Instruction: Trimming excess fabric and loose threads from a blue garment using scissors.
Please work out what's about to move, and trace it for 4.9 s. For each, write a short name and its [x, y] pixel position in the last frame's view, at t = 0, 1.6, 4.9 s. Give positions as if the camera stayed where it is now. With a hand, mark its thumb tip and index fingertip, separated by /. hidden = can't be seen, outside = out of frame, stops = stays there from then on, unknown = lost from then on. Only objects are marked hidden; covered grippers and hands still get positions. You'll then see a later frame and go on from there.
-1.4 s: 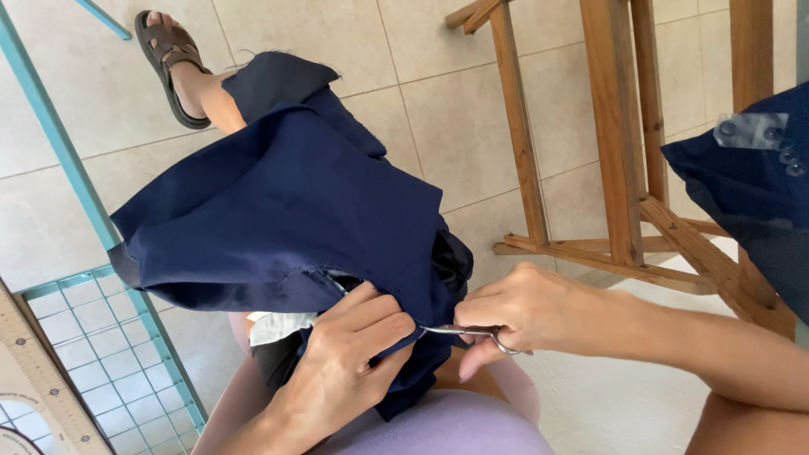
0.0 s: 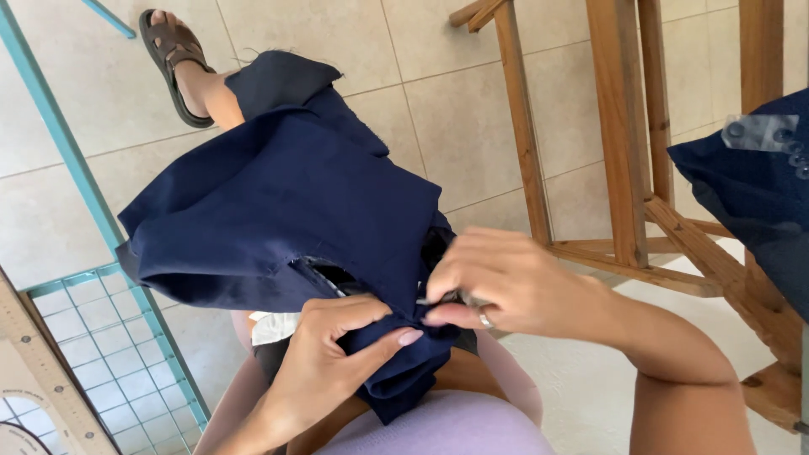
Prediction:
navy blue garment: [310, 221] [306, 217] [305, 274]
small metal scissors: [458, 301] [472, 354] hidden
white fabric strip: [274, 327] [281, 325] [295, 371]
left hand: [418, 331]/[400, 347] [434, 342]/[414, 348] [286, 239]/[296, 206]
right hand: [424, 321]/[441, 304] [463, 417]/[469, 383] unknown

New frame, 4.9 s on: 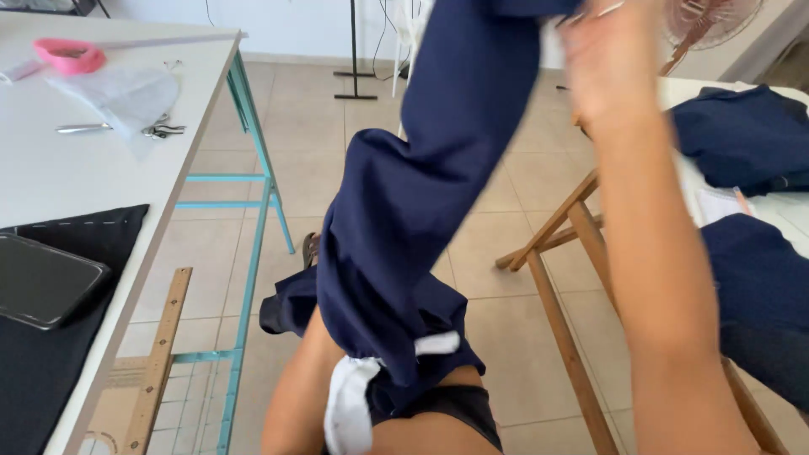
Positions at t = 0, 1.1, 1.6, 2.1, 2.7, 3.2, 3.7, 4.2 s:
navy blue garment: [398, 227] [384, 253] [384, 287] [384, 321] [349, 340] [372, 274] [371, 296] [368, 321]
small metal scissors: [584, 13] [476, 392] [605, 385] outside [442, 291] [610, 213] [598, 285] [480, 311]
white fabric strip: [351, 385] [384, 403] [543, 371] outside hidden hidden hidden hidden
left hand: [379, 273]/[386, 269] outside/[280, 450] unknown
right hand: outside [432, 406]/[438, 397] [562, 382]/[563, 367] outside [417, 314]/[415, 269] [574, 208]/[584, 206] [576, 264]/[578, 272] [472, 293]/[468, 298]

